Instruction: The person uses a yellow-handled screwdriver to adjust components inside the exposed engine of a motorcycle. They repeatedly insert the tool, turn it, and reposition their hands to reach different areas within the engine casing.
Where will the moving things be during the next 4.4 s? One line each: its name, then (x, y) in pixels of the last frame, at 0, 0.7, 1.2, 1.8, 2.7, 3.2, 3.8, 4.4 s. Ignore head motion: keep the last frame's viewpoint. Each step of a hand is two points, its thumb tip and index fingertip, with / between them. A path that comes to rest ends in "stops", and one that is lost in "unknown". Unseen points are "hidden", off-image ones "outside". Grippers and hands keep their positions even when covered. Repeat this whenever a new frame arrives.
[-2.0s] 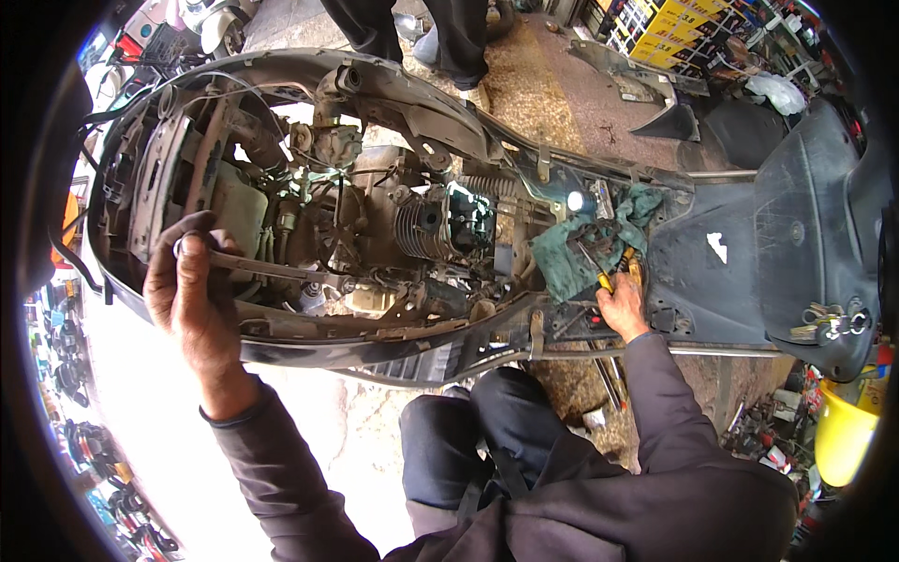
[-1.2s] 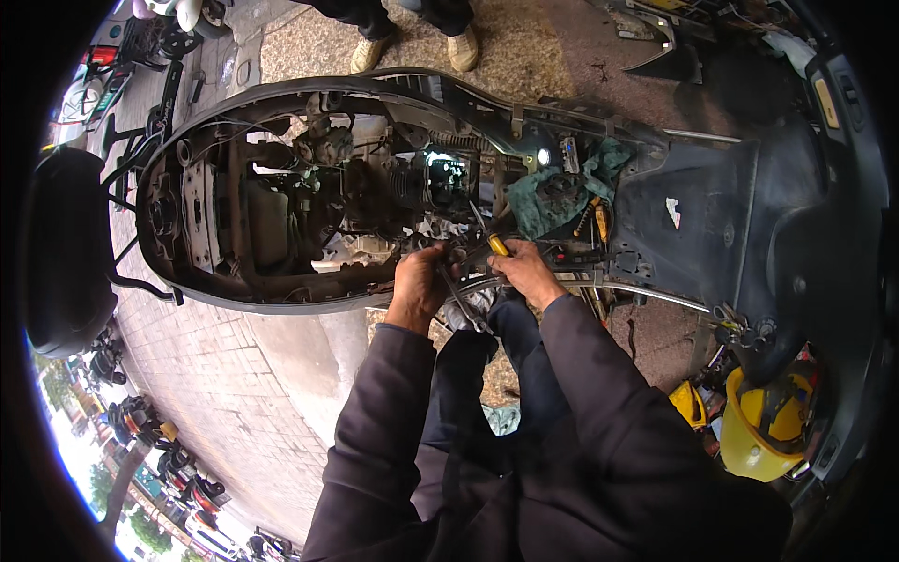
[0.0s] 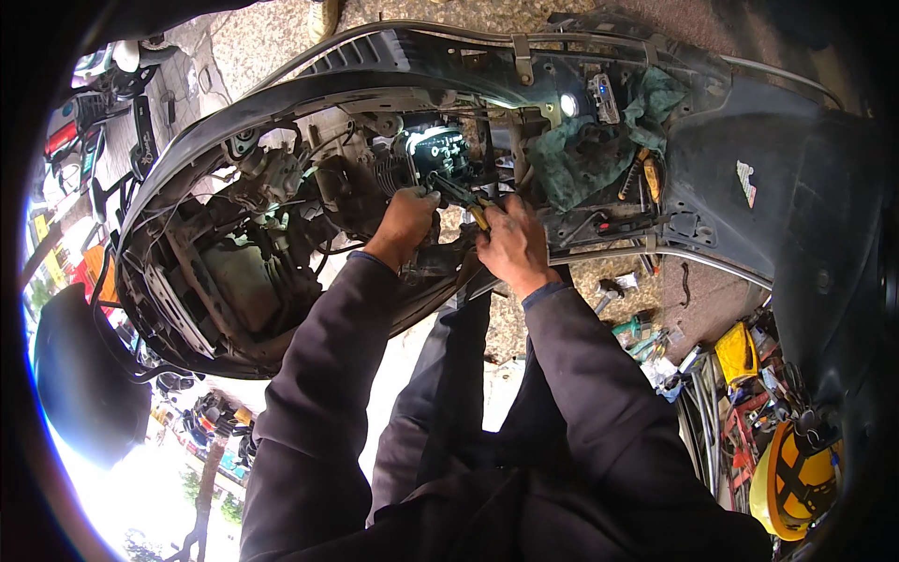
left hand: (438, 195)/(441, 206) (438, 192)/(442, 205) (427, 194)/(425, 210) (428, 193)/(420, 207) (437, 192)/(442, 208) (435, 193)/(438, 209) (432, 193)/(425, 208) (436, 191)/(438, 212)
right hand: (485, 234)/(489, 217) (492, 226)/(492, 210) (492, 236)/(495, 216) (488, 237)/(492, 218) (497, 222)/(497, 205) (499, 215)/(491, 204) (501, 218)/(497, 207) (506, 219)/(502, 203)

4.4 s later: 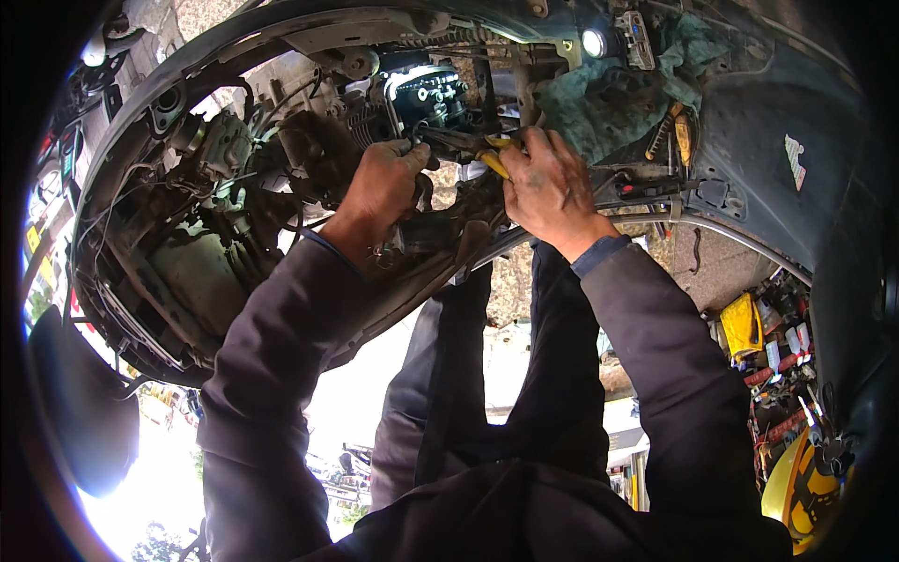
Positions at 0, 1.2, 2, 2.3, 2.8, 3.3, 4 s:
metal ring wrench: (407, 159) (409, 168) (414, 180) (414, 181) (406, 148) hidden hidden
needle-nose pliers with yellow and black handles: (479, 148) (481, 136) (437, 177) (437, 178) (442, 173) (439, 174) (530, 181)
left hand: (426, 146)/(428, 171) (427, 145)/(433, 166) (421, 137)/(428, 158) (420, 139)/(427, 160) (422, 136)/(417, 160) (413, 139)/(398, 152) (412, 142)/(400, 160)
right hand: (515, 179)/(511, 159) (522, 155)/(512, 136) (441, 228)/(456, 209) (440, 230)/(457, 208) (454, 228)/(464, 207) (444, 235)/(461, 208) (528, 221)/(540, 197)

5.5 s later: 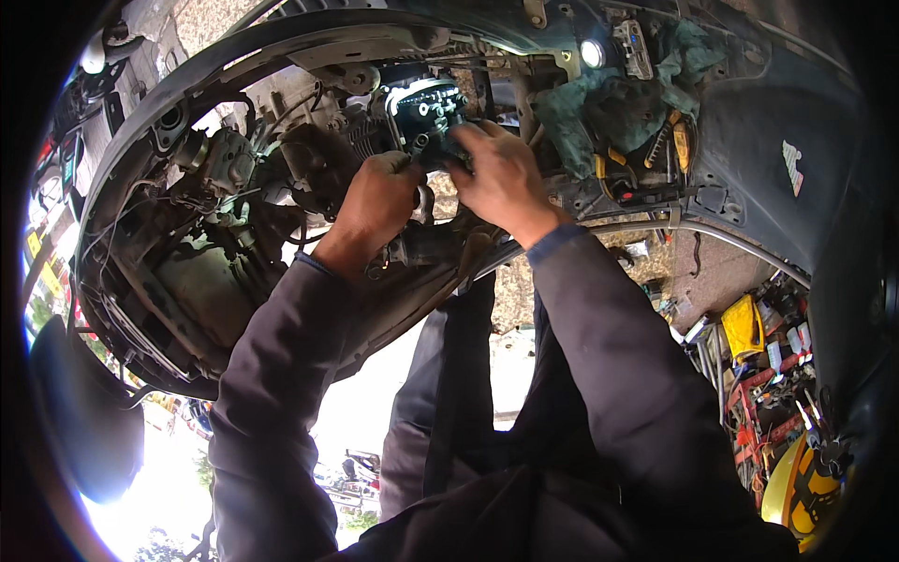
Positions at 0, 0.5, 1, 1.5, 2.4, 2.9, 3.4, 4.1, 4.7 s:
metal ring wrench: (402, 171) (376, 224) (382, 226) (405, 178) (404, 170) (236, 269) (208, 399) (326, 252) (381, 214)
left hand: (420, 165)/(419, 181) (383, 190)/(397, 201) (394, 193)/(405, 201) (420, 167)/(429, 183) (414, 181)/(405, 193) (254, 292)/(258, 272) (212, 382)/(207, 367) (326, 275)/(332, 263) (384, 214)/(389, 219)
right hand: (465, 169)/(466, 141) (429, 158)/(427, 137) (421, 155)/(424, 135) (455, 164)/(458, 158) (470, 185)/(471, 179) (424, 152)/(422, 133) (429, 149)/(429, 138) (623, 172)/(634, 154) (645, 134)/(669, 119)

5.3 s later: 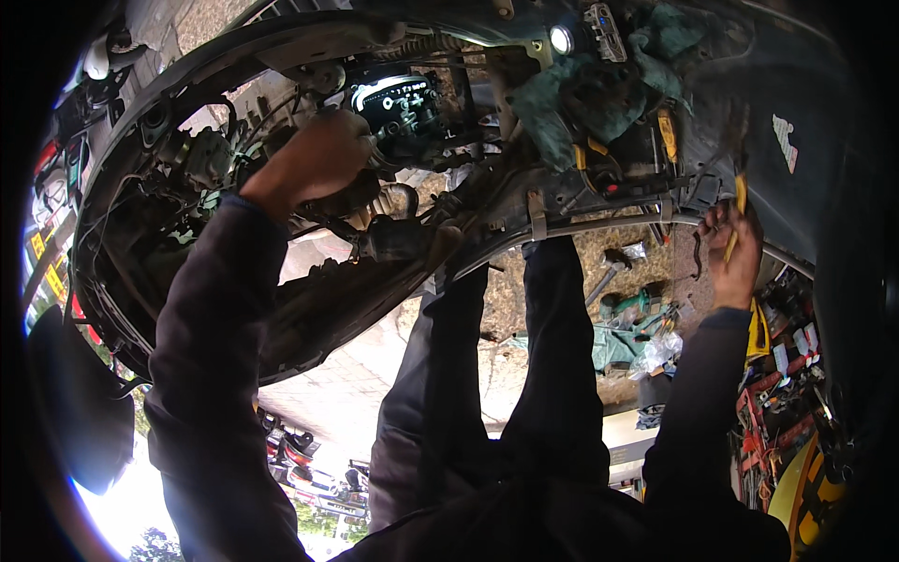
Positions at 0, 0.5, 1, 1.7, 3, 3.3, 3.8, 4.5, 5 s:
metal ring wrench: hidden hidden hidden (396, 175) (368, 176) (374, 161) (375, 158) (384, 155) (377, 166)
combination pliers with one yellow handle: (739, 183) (742, 217) (641, 181) (559, 185) (484, 175) (513, 194) (500, 183) (481, 174) (474, 174)
left hand: (370, 142)/(359, 147) (361, 139)/(346, 149) (362, 147)/(351, 153) (403, 166)/(412, 178) (381, 154)/(375, 144) (392, 143)/(382, 136) (396, 144)/(375, 133) (396, 148)/(387, 130) (398, 155)/(394, 169)
right hand: (737, 211)/(730, 204) (740, 293)/(728, 259) (644, 264)/(624, 214) (562, 271)/(542, 224) (512, 233)/(508, 210) (536, 251)/(528, 219) (522, 246)/(519, 221) (511, 237)/(507, 207) (510, 238)/(502, 206)

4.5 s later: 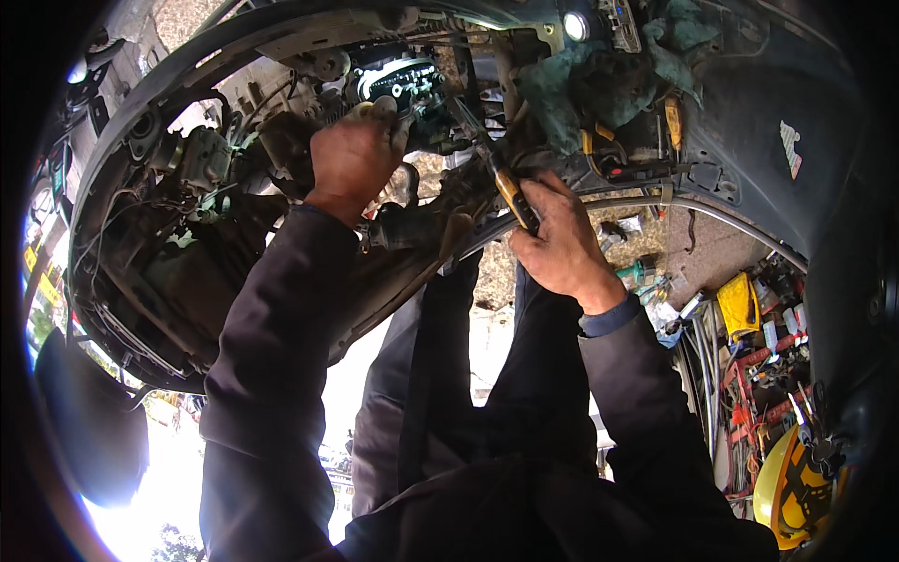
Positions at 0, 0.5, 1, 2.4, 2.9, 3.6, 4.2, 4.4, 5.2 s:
metal ring wrench: (389, 140) (384, 153) (386, 174) (399, 146) (405, 134) hidden hidden hidden (354, 186)
combination pliers with one yellow handle: (499, 169) (493, 169) (472, 172) (439, 137) (453, 132) (450, 134) (467, 144) (550, 167) (569, 159)
left hand: (402, 133)/(391, 114) (407, 143)/(401, 156) (391, 150)/(406, 170) (411, 153)/(417, 155) (417, 159)/(425, 165) (410, 164)/(411, 163) (371, 116)/(378, 115) (357, 117)/(367, 114) (348, 204)/(346, 203)
right hand: (523, 226)/(518, 195) (523, 227)/(514, 195) (510, 227)/(496, 191) (482, 164)/(496, 149) (493, 156)/(492, 126) (487, 161)/(518, 141) (514, 182)/(535, 165) (586, 209)/(592, 186) (452, 148)/(445, 117)

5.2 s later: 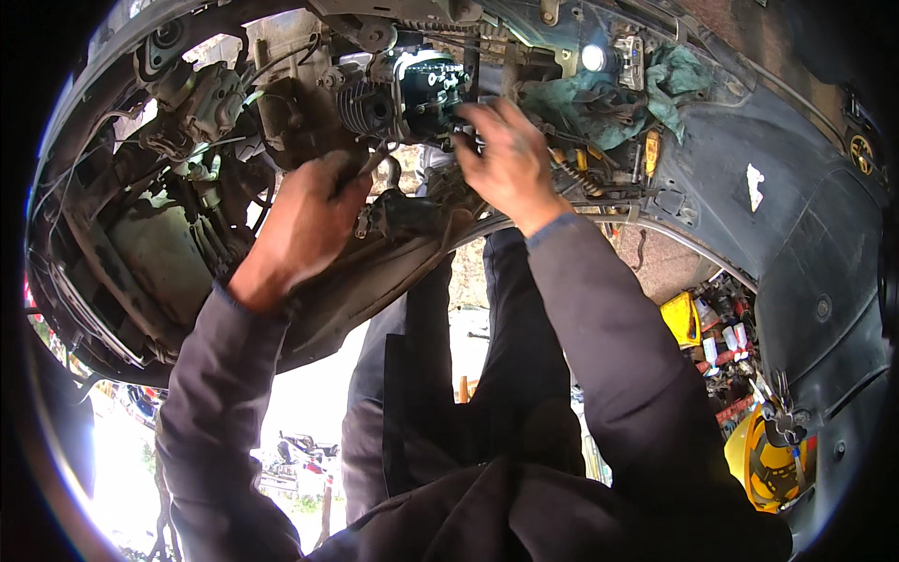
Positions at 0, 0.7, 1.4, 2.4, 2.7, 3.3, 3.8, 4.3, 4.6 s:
metal ring wrench: (371, 164) (356, 177) stops
left hand: (365, 182)/(356, 182) (352, 198)/(342, 208) (351, 199)/(341, 208) (353, 198)/(341, 212) (352, 199)/(340, 211) (353, 200)/(345, 208) stops
right hand: (464, 145)/(465, 114) (427, 125)/(430, 104) (428, 126)/(432, 111) (430, 125)/(437, 108) (425, 121)/(437, 111) (424, 127)/(435, 108) (426, 120)/(436, 105) (424, 123)/(432, 102) (425, 123)/(427, 107)

